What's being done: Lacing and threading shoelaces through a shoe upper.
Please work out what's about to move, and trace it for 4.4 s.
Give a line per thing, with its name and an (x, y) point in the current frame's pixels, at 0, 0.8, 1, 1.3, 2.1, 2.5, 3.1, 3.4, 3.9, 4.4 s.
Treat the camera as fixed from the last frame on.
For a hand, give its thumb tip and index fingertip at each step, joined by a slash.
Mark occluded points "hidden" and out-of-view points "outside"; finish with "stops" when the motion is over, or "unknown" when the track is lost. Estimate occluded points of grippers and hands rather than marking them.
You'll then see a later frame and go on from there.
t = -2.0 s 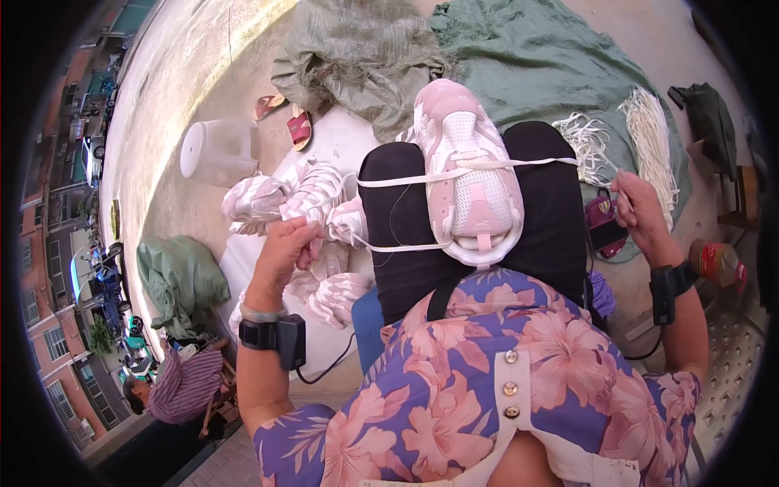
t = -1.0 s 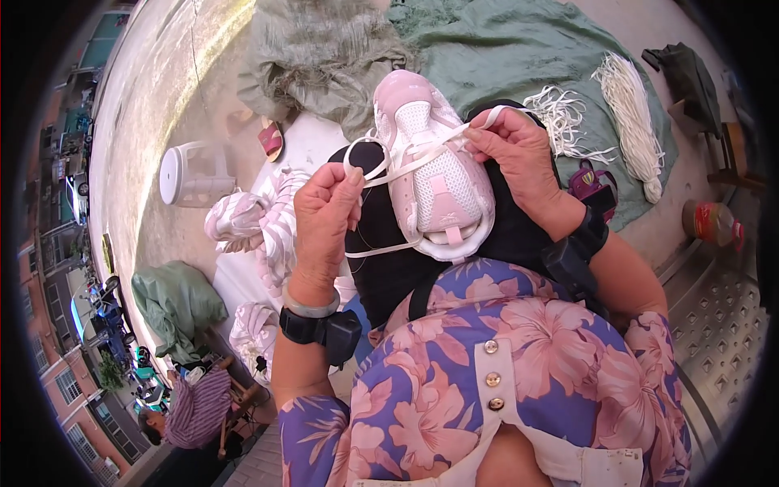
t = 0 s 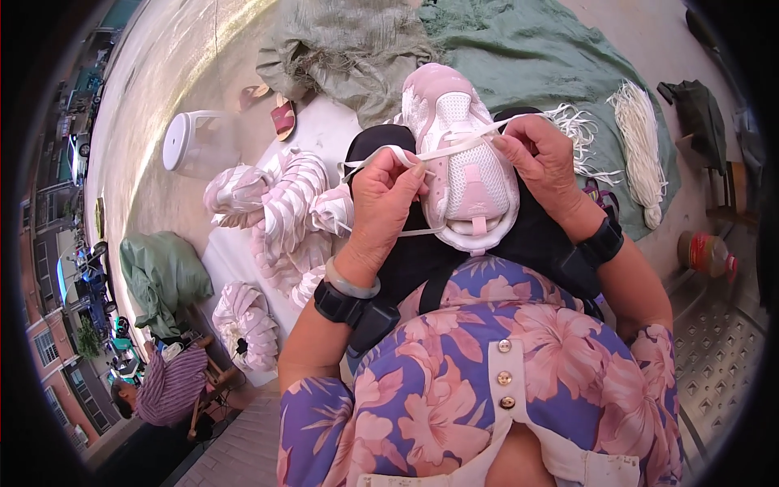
pink and white shoe upper: (460, 156) (455, 154) (457, 155) (458, 159) (454, 159) (449, 166) (463, 172) (461, 171) stops
white shoelace: (459, 144) (448, 137) (450, 138) (453, 138) (434, 143) (432, 147) (466, 134) (462, 144) (467, 156) (463, 158)
left hand: (421, 165)/(423, 162) (426, 141)/(425, 141) (435, 144)/(427, 146) (445, 150)/(432, 142) (430, 169)/(439, 150) (429, 164)/(433, 156) (436, 177)/(419, 141) (436, 168)/(412, 140) (431, 154)/(433, 145) (417, 114)/(431, 136)
right hand: (496, 137)/(509, 137) (470, 177)/(461, 145) (473, 177)/(465, 145) (474, 175)/(468, 145) (453, 164)/(454, 151) (450, 157)/(449, 147) (636, 243)/(637, 243) (599, 215)/(600, 204) (526, 201)/(519, 171) (548, 211)/(547, 202)

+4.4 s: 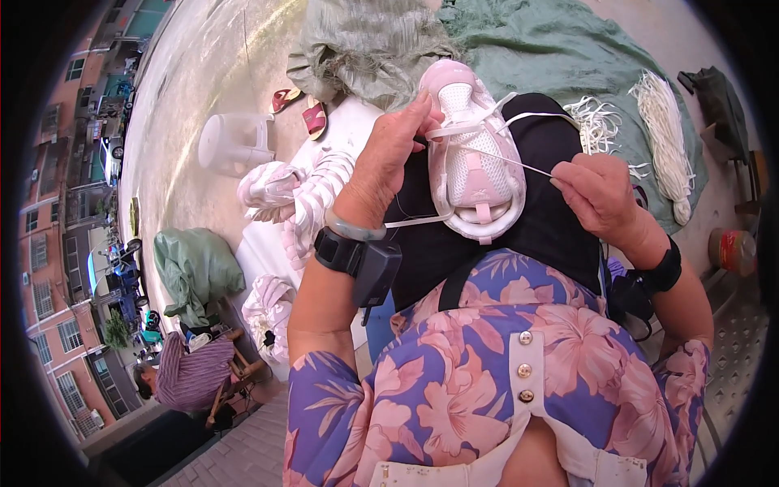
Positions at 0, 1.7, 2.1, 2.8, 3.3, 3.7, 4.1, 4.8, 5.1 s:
pink and white shoe upper: (469, 150) (482, 149) (475, 145) (484, 145) (479, 141) stops
white shoelace: (472, 136) (503, 134) (511, 130) (459, 132) (479, 130) (482, 125) (483, 122) (486, 134) (481, 133)
left hand: (426, 97)/(444, 120) (492, 143)/(487, 131) (496, 123)/(493, 114) (294, 261)/(290, 263) (461, 161)/(459, 127) (468, 162)/(473, 133) (465, 155)/(471, 135) (427, 236)/(437, 232) (418, 212)/(414, 207)
right hand: (560, 185)/(557, 176) (523, 163)/(515, 141) (525, 154)/(511, 111) (530, 168)/(529, 108) (506, 131)/(504, 106) (506, 99)/(504, 94) (493, 101)/(482, 109) (500, 106)/(490, 110) (512, 125)/(505, 121)

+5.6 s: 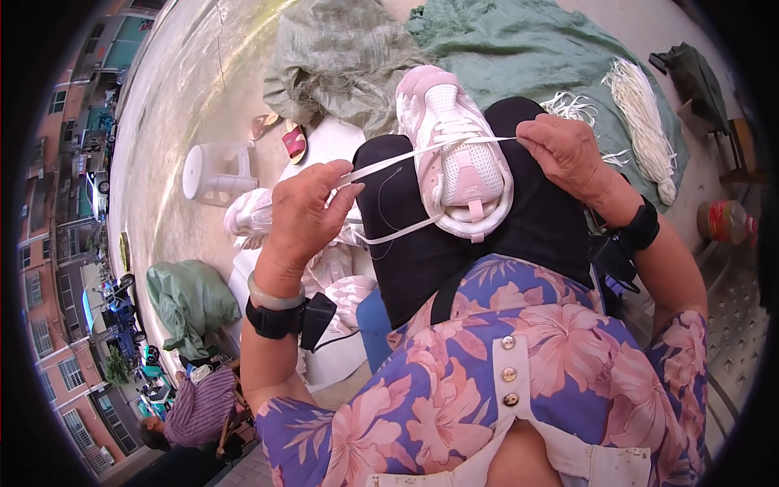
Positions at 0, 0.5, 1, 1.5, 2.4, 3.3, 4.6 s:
white shoelace: (453, 139) (449, 142) (456, 181) (449, 144) (452, 141) (448, 133) (446, 135)
left hand: (356, 184)/(346, 171) (462, 303)/(454, 291) (405, 283)/(397, 276) (282, 235)/(281, 226) (380, 190)/(387, 213) (392, 141)/(398, 151) (409, 144)/(400, 141)
right hand: (525, 142)/(523, 135) (471, 145)/(462, 134) (445, 115)/(443, 108) (641, 133)/(635, 113) (543, 168)/(537, 178) (489, 124)/(486, 121) (504, 139)/(506, 141)

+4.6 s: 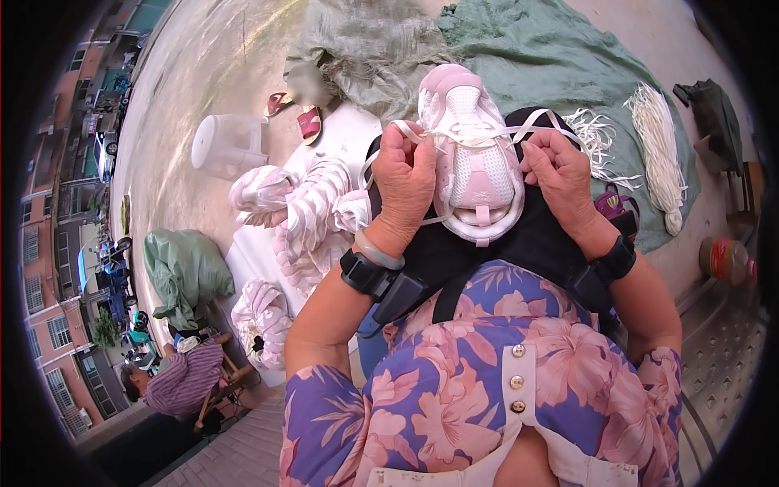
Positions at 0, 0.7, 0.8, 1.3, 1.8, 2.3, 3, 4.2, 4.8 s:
white shoelace: (469, 135) (453, 135) (452, 134) (441, 137) (469, 149) (482, 147) stops
left hand: (430, 139)/(422, 134) (457, 184)/(446, 145) (452, 181)/(446, 147) (433, 170)/(442, 148) (445, 181)/(449, 151) (556, 219)/(548, 215) (460, 185)/(458, 182) (475, 173)/(474, 165) (475, 170)/(472, 163)
right hand: (526, 147)/(527, 149) (470, 170)/(470, 164) (464, 167)/(465, 160) (451, 162)/(459, 158) (580, 213)/(583, 214) (584, 221)/(592, 221) (515, 187)/(512, 163) (508, 172)/(499, 150) (508, 164)/(511, 156)

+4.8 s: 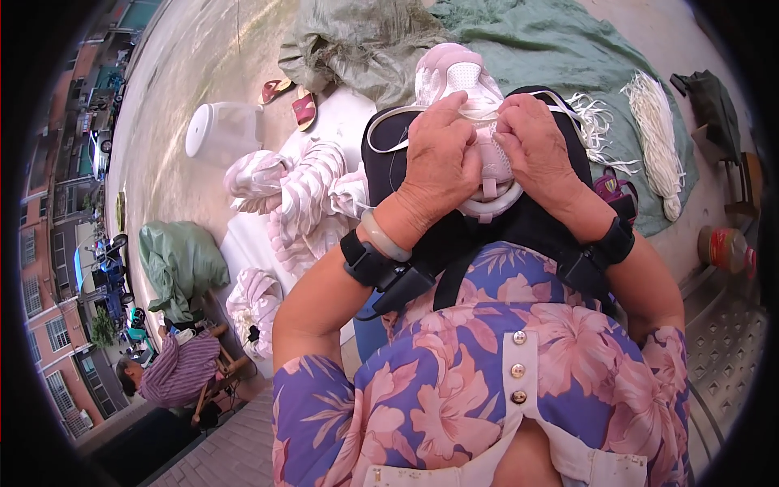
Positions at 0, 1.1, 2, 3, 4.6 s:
pink and white shoe upper: (476, 133) (459, 131) (462, 129) (474, 128) (465, 128)
white shoelace: (483, 118) (457, 122) (492, 113) (475, 121) (474, 119)
left hand: (473, 141)/(469, 134) (399, 119)/(406, 116) (480, 127)/(481, 115) (303, 189)/(302, 188) (431, 162)/(427, 162)
right hand: (507, 135)/(510, 126) (657, 168)/(655, 159) (500, 152)/(500, 111) (520, 145)/(519, 108) (502, 106)/(497, 114)

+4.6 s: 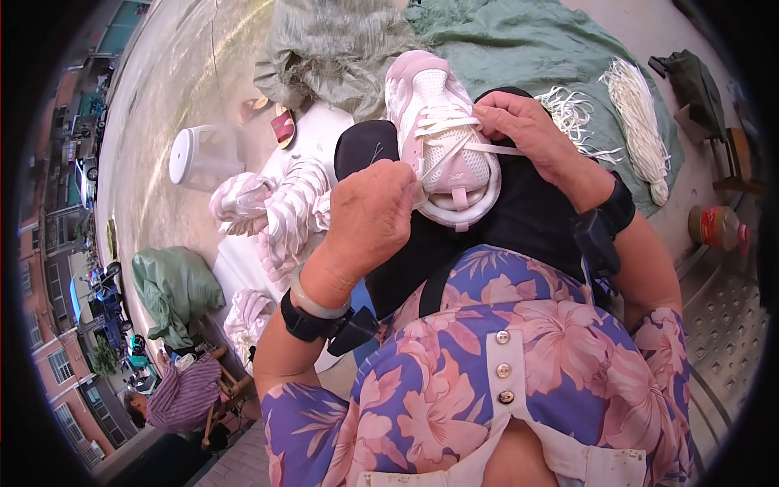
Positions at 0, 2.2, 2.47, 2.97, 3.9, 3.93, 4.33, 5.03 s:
pink and white shoe upper: (441, 139) (449, 134) (448, 136) (447, 135) (457, 133) (458, 133) (445, 140) (445, 140)
white shoelace: (448, 130) (451, 124) (448, 125) (449, 123) (475, 127) (475, 127) (454, 124) (450, 122)
left hand: (408, 179)/(403, 179) (442, 174)/(447, 152) (435, 168)/(443, 145) (432, 172)/(441, 148) (465, 138)/(462, 125) (463, 136)/(459, 125) (441, 113)/(440, 107) (432, 103)/(433, 97)
right hand: (476, 113)/(472, 121) (488, 172)/(489, 162) (486, 162)/(486, 151) (487, 155)/(484, 145) (503, 113)/(501, 110) (501, 114)/(499, 111) (477, 138)/(478, 134) (477, 133)/(475, 130)

